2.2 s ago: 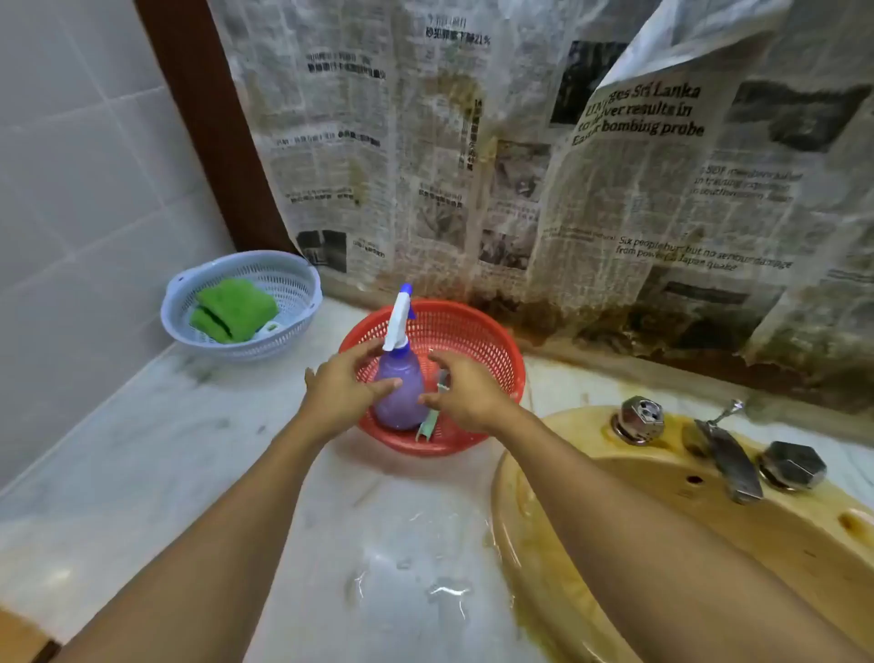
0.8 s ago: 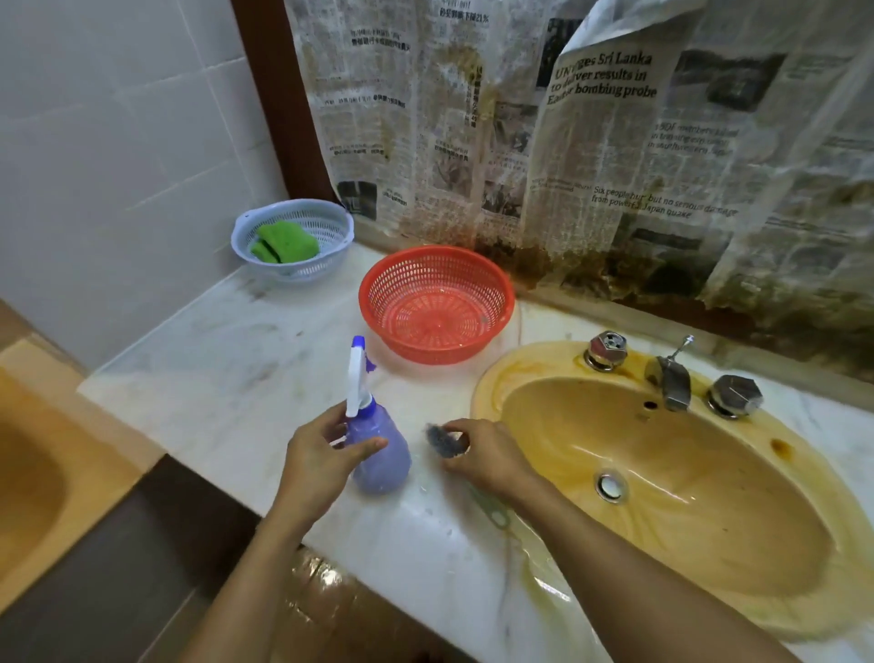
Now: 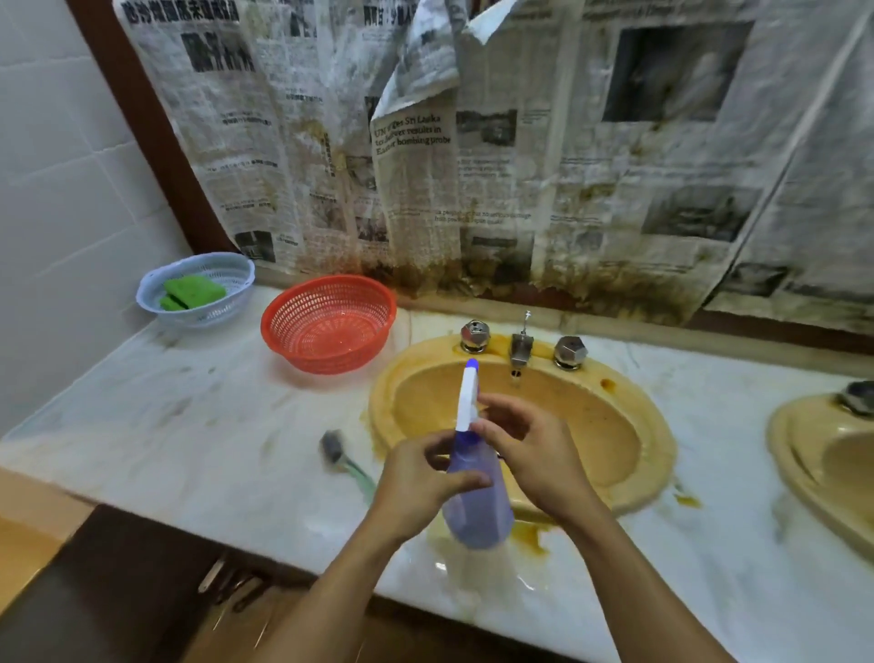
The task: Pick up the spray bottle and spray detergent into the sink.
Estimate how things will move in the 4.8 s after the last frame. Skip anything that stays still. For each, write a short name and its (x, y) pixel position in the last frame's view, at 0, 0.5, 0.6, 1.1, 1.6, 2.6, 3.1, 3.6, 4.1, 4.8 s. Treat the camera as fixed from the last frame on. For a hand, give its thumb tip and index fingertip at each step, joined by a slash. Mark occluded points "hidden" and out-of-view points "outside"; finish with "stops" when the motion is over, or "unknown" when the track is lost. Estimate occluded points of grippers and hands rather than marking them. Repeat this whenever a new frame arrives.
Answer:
purple spray bottle: (475, 485) (584, 558) (586, 571) (541, 567) (499, 554) (455, 546) (448, 574) (427, 586) (395, 580) (421, 621)
left hand: (486, 481)/(478, 444) (610, 626)/(571, 531) (612, 639)/(576, 538) (562, 615)/(521, 522) (522, 592)/(483, 505) (476, 584)/(442, 506) (472, 615)/(433, 533) (462, 630)/(420, 556) (419, 621)/(386, 549) outside/(410, 587)
right hand: (473, 426)/(473, 393) (596, 473)/(613, 450) (580, 479)/(601, 457) (519, 479)/(534, 465) (478, 466)/(494, 454) (451, 455)/(453, 464) (424, 479)/(431, 496) (409, 489)/(415, 504) (361, 481)/(374, 501) (404, 521)/(407, 530)

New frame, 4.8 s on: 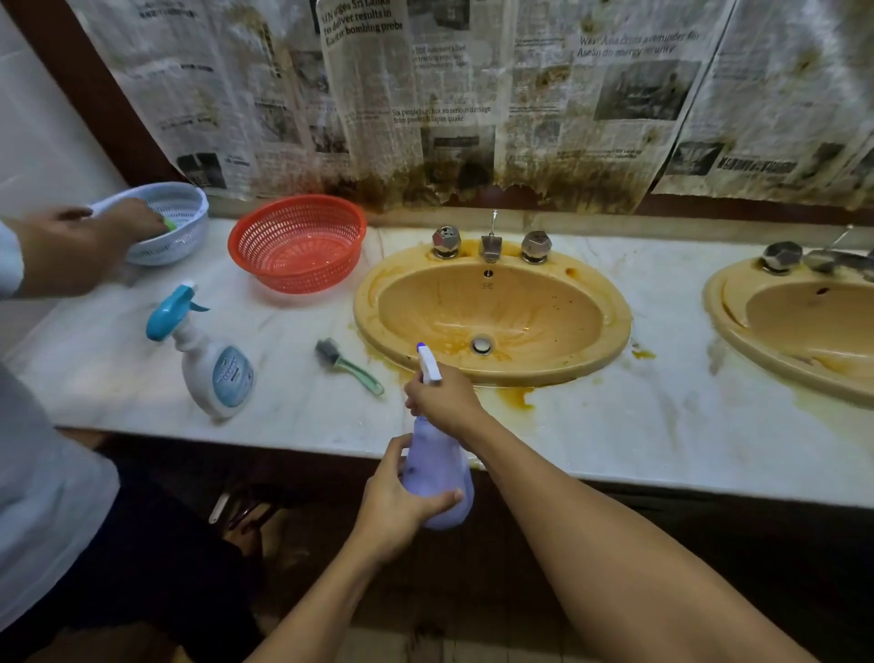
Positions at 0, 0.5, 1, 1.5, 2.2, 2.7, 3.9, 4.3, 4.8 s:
purple spray bottle: (437, 461) (471, 511) (552, 532) (616, 541) (679, 512) (666, 481) (533, 457) (492, 458) (506, 418)
left hand: (463, 489)/(422, 441) (506, 543)/(456, 488) (584, 571)/(535, 495) (651, 585)/(599, 501) (719, 555)/(665, 474) (702, 521)/(640, 443) (567, 486)/(517, 433) (523, 481)/(476, 433) (530, 450)/(496, 392)
right hand: (411, 387)/(414, 395) (428, 422)/(440, 431) (515, 431)/(528, 434) (586, 435)/(591, 440) (685, 412)/(669, 396) (661, 377)/(653, 388) (501, 369)/(517, 388) (459, 372)/(460, 358) (482, 337)/(491, 350)

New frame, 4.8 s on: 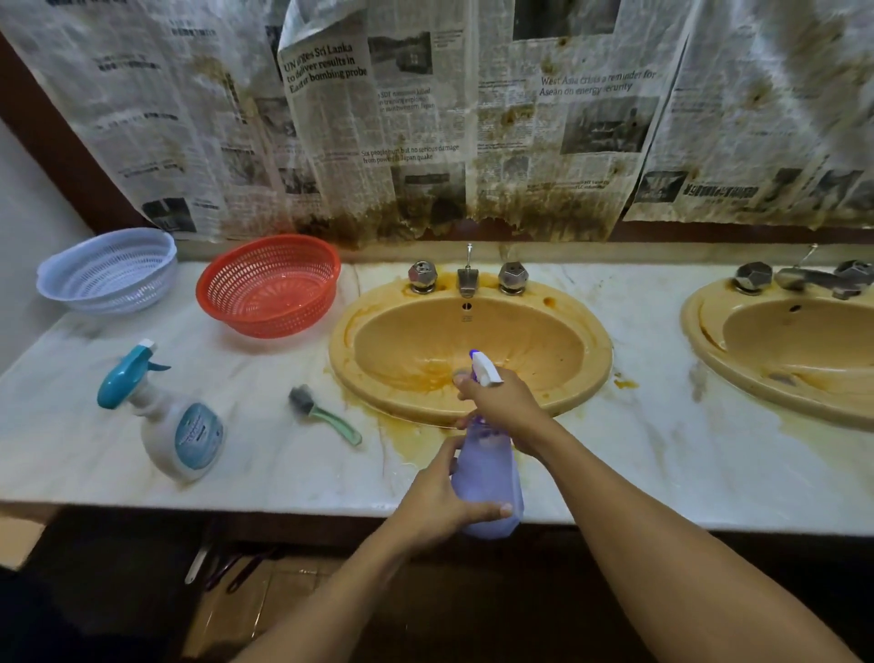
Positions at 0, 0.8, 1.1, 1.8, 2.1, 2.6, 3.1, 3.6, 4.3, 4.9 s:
purple spray bottle: (488, 468) (651, 386) (636, 372) (599, 374) (652, 358) (696, 356) (686, 370) (683, 370) (664, 392) (636, 396)
left hand: (514, 503)/(476, 438) (427, 426)/(363, 415) stops
right hand: (459, 382)/(469, 393) (552, 349)/(568, 364) (537, 345)/(554, 361) (512, 342)/(530, 350) (553, 338)/(570, 353) (597, 342)/(623, 351) (587, 352)/(611, 362) (594, 349)/(620, 351) (577, 358)/(601, 366) (552, 365)/(580, 371)

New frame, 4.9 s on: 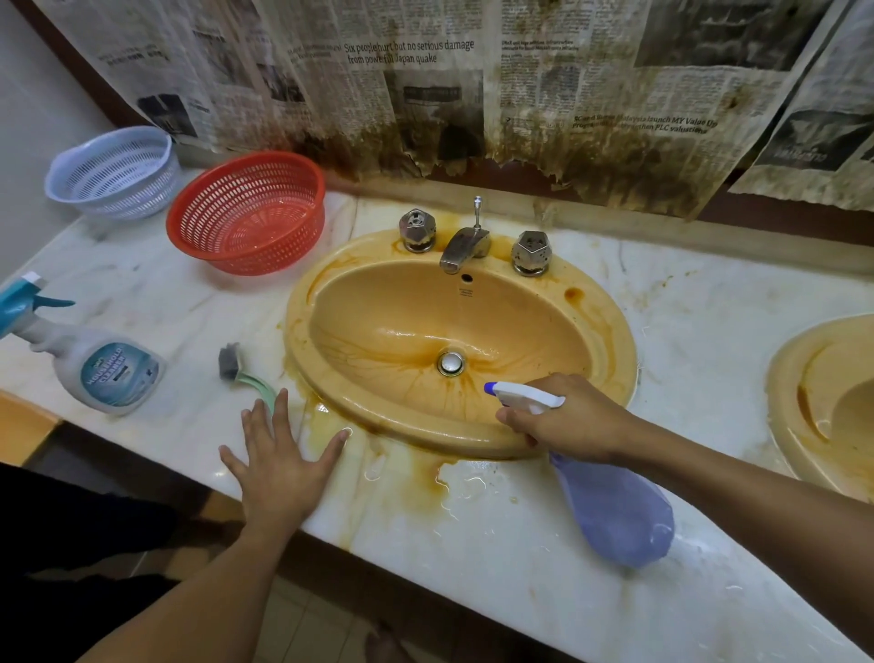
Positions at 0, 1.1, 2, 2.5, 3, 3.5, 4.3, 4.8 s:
purple spray bottle: (604, 492) (554, 492) (526, 463) (584, 470) (592, 450) (559, 432) (468, 431) (449, 415)
left hand: (340, 429)/(278, 394) (339, 430)/(278, 394) (335, 431)/(277, 392) (336, 433)/(284, 396) (535, 464)/(501, 396) (561, 480)/(551, 419) (472, 481)/(464, 419) (441, 462)/(449, 406)
right hand: (500, 408)/(539, 425) (459, 403)/(481, 426) (484, 346)/(495, 383) (565, 349)/(562, 383) (600, 325)/(588, 350) (558, 306)/(553, 320) (462, 314)/(463, 331) (454, 293)/(455, 322)

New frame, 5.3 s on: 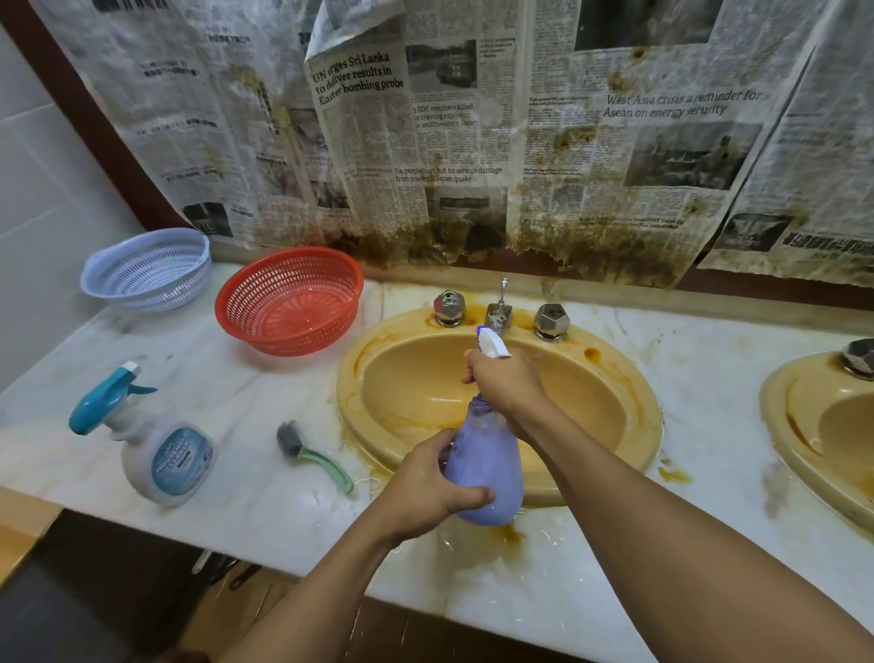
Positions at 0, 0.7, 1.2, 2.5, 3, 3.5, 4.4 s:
purple spray bottle: (486, 451) (423, 490) (399, 577) outside outside outside (238, 470)
left hand: (489, 493)/(483, 449) (428, 527)/(417, 474) (395, 631)/(386, 566) outside outside outside/(693, 651) (256, 522)/(217, 479)
right hand: (475, 355)/(471, 375) (397, 397)/(398, 411) (381, 469)/(378, 477) (610, 614)/(611, 620) (755, 587)/(748, 589) (696, 541)/(682, 517) (335, 474)/(337, 458)

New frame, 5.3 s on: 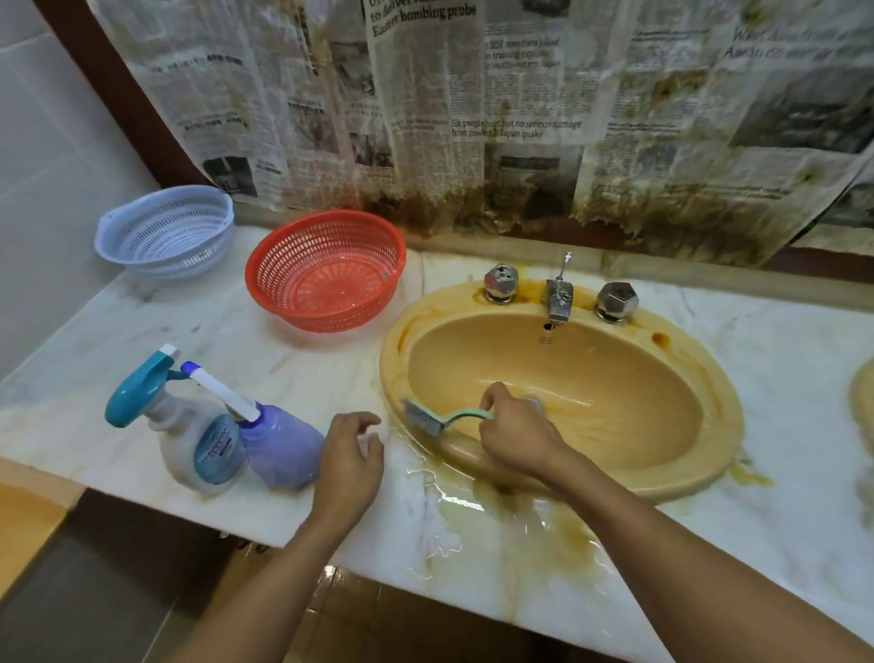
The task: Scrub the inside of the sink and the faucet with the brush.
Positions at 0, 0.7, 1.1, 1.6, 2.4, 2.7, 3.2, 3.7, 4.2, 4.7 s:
green-handled scrub brush: (451, 417) (583, 415) (567, 402) (597, 358) (570, 413) (569, 416) (605, 433) (578, 454) (599, 456) (605, 457)
left hand: (371, 437)/(375, 423) (425, 404)/(427, 408) stops
right hand: (487, 423)/(486, 412) (593, 410)/(589, 412) (583, 394)/(582, 404) (629, 376)/(614, 354) (580, 416)/(576, 419) (578, 419)/(573, 423) (611, 427)/(606, 434) (593, 451)/(587, 457) (616, 436)/(612, 444) (629, 442)/(626, 452)

